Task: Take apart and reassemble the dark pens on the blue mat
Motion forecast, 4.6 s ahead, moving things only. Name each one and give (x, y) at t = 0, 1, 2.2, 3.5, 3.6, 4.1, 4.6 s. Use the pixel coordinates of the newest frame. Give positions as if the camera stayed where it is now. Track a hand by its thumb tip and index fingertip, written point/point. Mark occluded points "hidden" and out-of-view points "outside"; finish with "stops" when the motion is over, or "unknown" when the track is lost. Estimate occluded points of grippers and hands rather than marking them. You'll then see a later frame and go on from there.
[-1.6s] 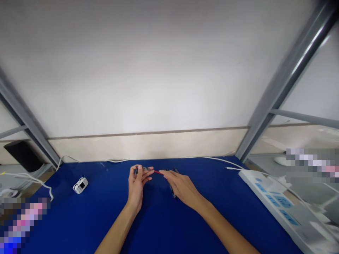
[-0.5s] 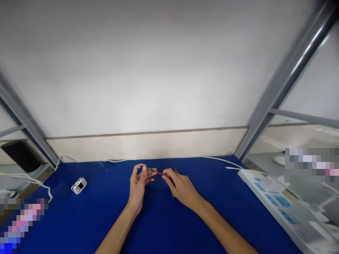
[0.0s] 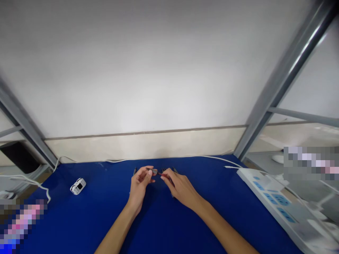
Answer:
dark pen with red refill: (160, 174) (159, 176) (160, 174) (161, 176) (163, 175) (168, 173) (191, 169)
left hand: (152, 171)/(152, 167) (158, 176)/(156, 173) (154, 174)/(151, 164) (150, 170)/(150, 169) (150, 170)/(150, 168) (165, 186)/(162, 180) (149, 170)/(149, 169)
right hand: (164, 177)/(163, 177) (163, 179)/(162, 180) (164, 178)/(163, 179) (163, 176)/(165, 181) (165, 173)/(165, 177) (171, 166)/(168, 164) (198, 153)/(194, 160)

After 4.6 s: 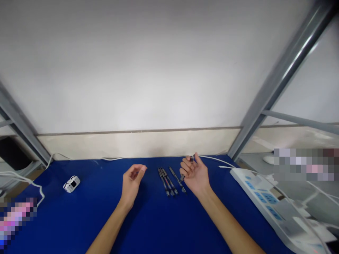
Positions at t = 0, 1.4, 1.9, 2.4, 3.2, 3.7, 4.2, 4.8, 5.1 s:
dark pen with red refill: (187, 168) (159, 173) (133, 173) (133, 172) (129, 177) stops
dark gray pen: (164, 182) (164, 182) (164, 182) (167, 164) (159, 176) (159, 178) (158, 175) stops
left hand: (146, 168)/(145, 168) (135, 165)/(134, 160) (135, 173)/(139, 163) (132, 175)/(137, 162) (150, 170)/(151, 167) (151, 171)/(152, 169) (153, 173)/(151, 166) (153, 171)/(152, 174) (151, 170)/(150, 175)
right hand: (194, 152)/(190, 160) (157, 174)/(155, 169) (159, 180)/(163, 180) (168, 167)/(168, 165) (158, 178)/(157, 179) (158, 180)/(154, 179) (158, 178)/(156, 178) (158, 178)/(158, 180) (159, 177)/(159, 179)

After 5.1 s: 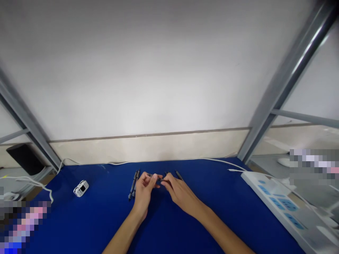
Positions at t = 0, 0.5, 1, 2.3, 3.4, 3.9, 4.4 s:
dark gray pen: (162, 180) (161, 180) (157, 174) (162, 177) (163, 179) stops
left hand: (157, 175)/(156, 180) (155, 174)/(154, 178) (142, 167)/(144, 169) (155, 173)/(156, 172) (156, 175)/(153, 167) (155, 176)/(148, 162) (156, 177)/(151, 165)
right hand: (165, 181)/(165, 184) (165, 182)/(166, 182) (168, 180)/(159, 174) (166, 180)/(166, 180) stops

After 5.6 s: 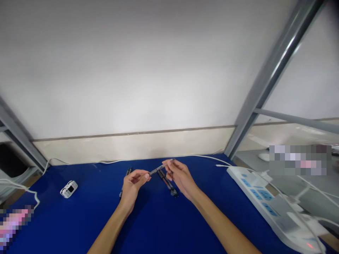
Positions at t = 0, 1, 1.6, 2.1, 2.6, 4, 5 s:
dark gray pen: (160, 167) (188, 171) (161, 170) (132, 184) (128, 179) stops
dark pen with red refill: (166, 183) (166, 183) (166, 183) (166, 183) (164, 167) (155, 178) (151, 173)
left hand: (149, 174)/(148, 172) (123, 163)/(126, 164) (132, 168)/(131, 163) (137, 175)/(137, 166) (132, 173)/(134, 166) (150, 175)/(150, 173) (135, 167)/(138, 170)
right hand: (168, 161)/(165, 163) (194, 155)/(191, 163) (163, 167)/(158, 168) (156, 181)/(161, 178) (165, 169)/(164, 167) (158, 177)/(156, 180) (160, 176)/(155, 175)

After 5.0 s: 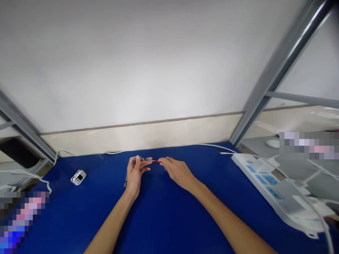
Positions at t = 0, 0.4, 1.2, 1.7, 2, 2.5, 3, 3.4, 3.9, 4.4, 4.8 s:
dark pen with red refill: (154, 161) (156, 163) (158, 164) (159, 164) (160, 163) (160, 163) (161, 165) (163, 159) (189, 154) (195, 157) (185, 145)
left hand: (139, 156)/(142, 159) (143, 157)/(145, 159) (151, 162)/(152, 159) (152, 163)/(149, 155) (154, 165)/(150, 154) (153, 164)/(149, 153) (154, 164)/(154, 162) (153, 164)/(154, 161) (146, 160)/(147, 159) (140, 158)/(143, 159) (116, 153)/(120, 152)
right hand: (164, 164)/(159, 163) (161, 166)/(158, 159) (161, 166)/(160, 166) (162, 166)/(163, 166) (163, 165)/(163, 166) (162, 165)/(162, 166) (162, 165)/(162, 166) (166, 159)/(164, 159) (194, 140)/(192, 152) (205, 141)/(202, 153) (190, 140)/(184, 146)

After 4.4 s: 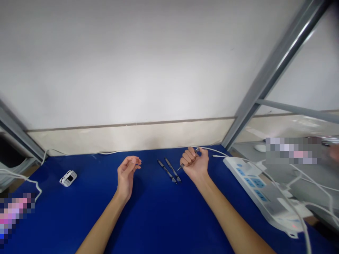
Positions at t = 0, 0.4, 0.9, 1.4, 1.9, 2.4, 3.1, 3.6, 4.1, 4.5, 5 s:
dark pen with red refill: (189, 159) (180, 147) (135, 170) (132, 167) hidden hidden (128, 164) (128, 164) (128, 164) (128, 164) hidden
dark gray pen: (167, 171) (167, 171) (167, 171) (167, 171) (177, 152) (170, 158) (152, 166) (153, 168) (154, 165) stops
left hand: (135, 159)/(138, 160) (110, 153)/(114, 153) (118, 152)/(120, 154) (132, 166)/(135, 156) (130, 169)/(135, 155) (143, 164)/(143, 154) (146, 163)/(146, 157) (144, 163)/(143, 163) (147, 164)/(146, 159) (147, 163)/(147, 165) (143, 161)/(141, 164)
right hand: (199, 144)/(196, 155) (185, 142)/(179, 148) (152, 169)/(148, 162) (163, 165)/(166, 164) (170, 153)/(173, 150) (167, 157)/(165, 162) (156, 168)/(154, 173) (154, 170)/(154, 174) (157, 167)/(155, 170) (157, 166)/(156, 169) (156, 168)/(156, 166)

